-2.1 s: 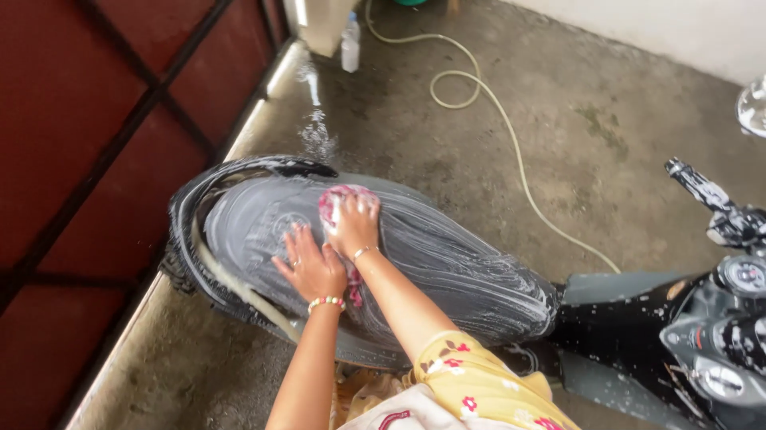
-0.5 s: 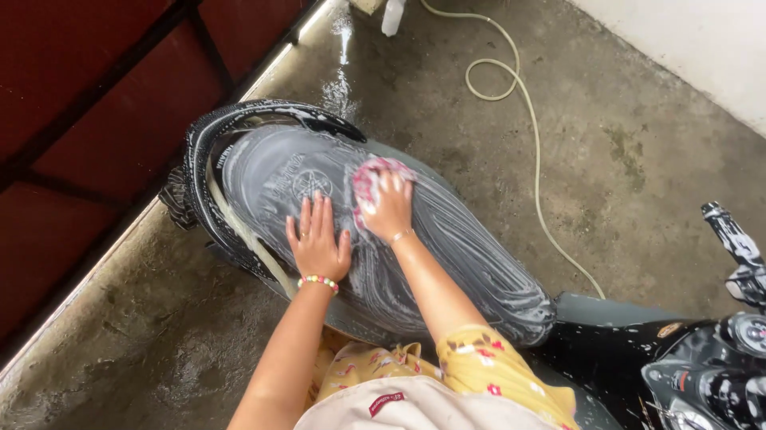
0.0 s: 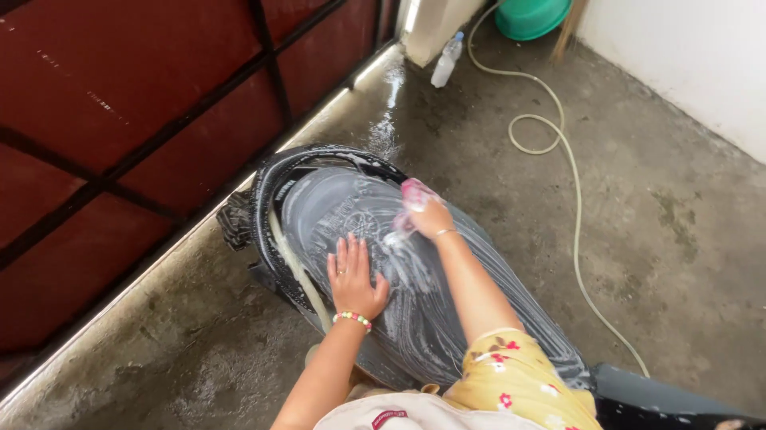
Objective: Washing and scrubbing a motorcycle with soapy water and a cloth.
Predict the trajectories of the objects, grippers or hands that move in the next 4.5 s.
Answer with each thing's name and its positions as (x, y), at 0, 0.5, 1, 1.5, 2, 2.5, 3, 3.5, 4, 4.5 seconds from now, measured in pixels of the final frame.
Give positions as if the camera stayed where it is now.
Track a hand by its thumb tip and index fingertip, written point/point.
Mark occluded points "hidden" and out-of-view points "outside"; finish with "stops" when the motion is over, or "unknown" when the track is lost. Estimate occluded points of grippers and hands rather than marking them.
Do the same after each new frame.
pink soapy cloth: (414, 199) (525, 301) (442, 213) (516, 288) (466, 381) (415, 393) (283, 354) (268, 333) (312, 340) (302, 299)
left hand: (379, 276)/(361, 241) (369, 277)/(349, 241) (373, 285)/(356, 249) (377, 286)/(361, 251) (344, 339)/(338, 317) outside outside (148, 345)/(153, 334) (157, 319)/(165, 313) (167, 316)/(174, 310)
right hand: (405, 201)/(410, 197) (515, 285)/(518, 284) (425, 213)/(424, 215) (503, 290)/(507, 279) (455, 401)/(456, 381) (406, 417)/(403, 398) (282, 378)/(285, 363) (258, 365)/(263, 344) (299, 332)/(313, 329) (290, 298)/(303, 289)

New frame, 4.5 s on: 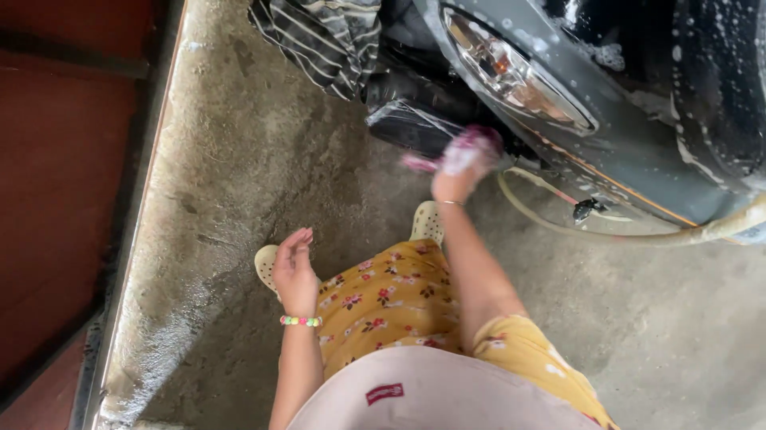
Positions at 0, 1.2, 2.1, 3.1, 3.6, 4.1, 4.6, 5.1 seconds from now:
pink soapy cloth: (467, 148) (417, 90) (539, 141) (503, 178) (470, 174) (488, 198) outside (714, 288)
left hand: (302, 246)/(304, 233) (320, 243)/(322, 229) (375, 259)/(378, 246) (381, 264)/(385, 250) (391, 261)/(394, 247) (310, 326)/(315, 310) (313, 379)/(328, 349) (608, 286)/(610, 227)
right hand: (443, 153)/(463, 132) (424, 88)/(429, 86) (518, 126)/(520, 114) (578, 170)/(571, 169) (476, 165)/(463, 160) (517, 208)/(515, 201) unknown

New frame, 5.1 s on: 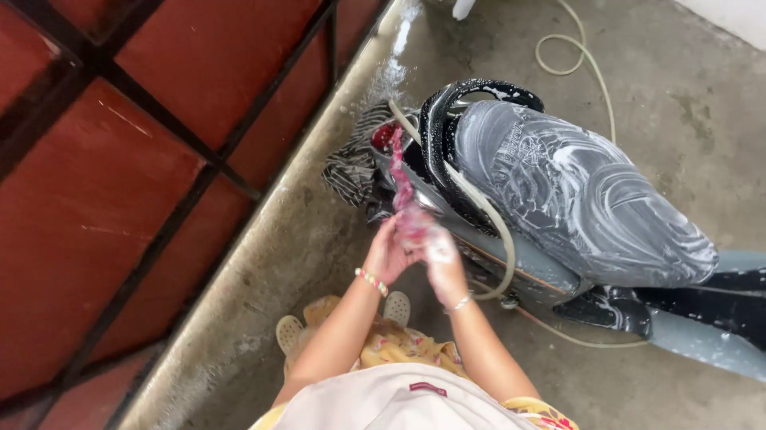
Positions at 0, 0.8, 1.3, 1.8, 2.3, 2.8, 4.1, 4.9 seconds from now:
pink soapy cloth: (410, 217) (399, 143) (415, 197) (527, 267) (566, 295) (629, 281) (532, 149) (503, 142)
left hand: (395, 222)/(403, 215) (391, 145)/(398, 135) (431, 244)/(450, 223) (545, 294)/(566, 274) (566, 293)/(573, 263) (615, 246)/(635, 237) (569, 168)/(556, 153) (515, 157)/(509, 131)
right hand: (426, 239)/(423, 222) (474, 236)/(474, 228) (485, 265)/(487, 257) (515, 287)/(535, 275) (569, 307)/(573, 299) (683, 285)/(698, 271) (638, 250)/(662, 253) (636, 253)/(662, 253)

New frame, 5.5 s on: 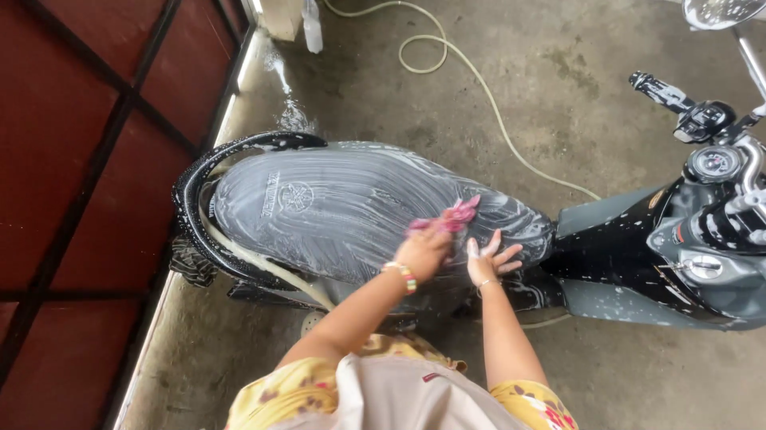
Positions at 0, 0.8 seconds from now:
pink soapy cloth: (451, 220) (320, 153)
left hand: (440, 249)/(443, 245) (354, 174)/(348, 162)

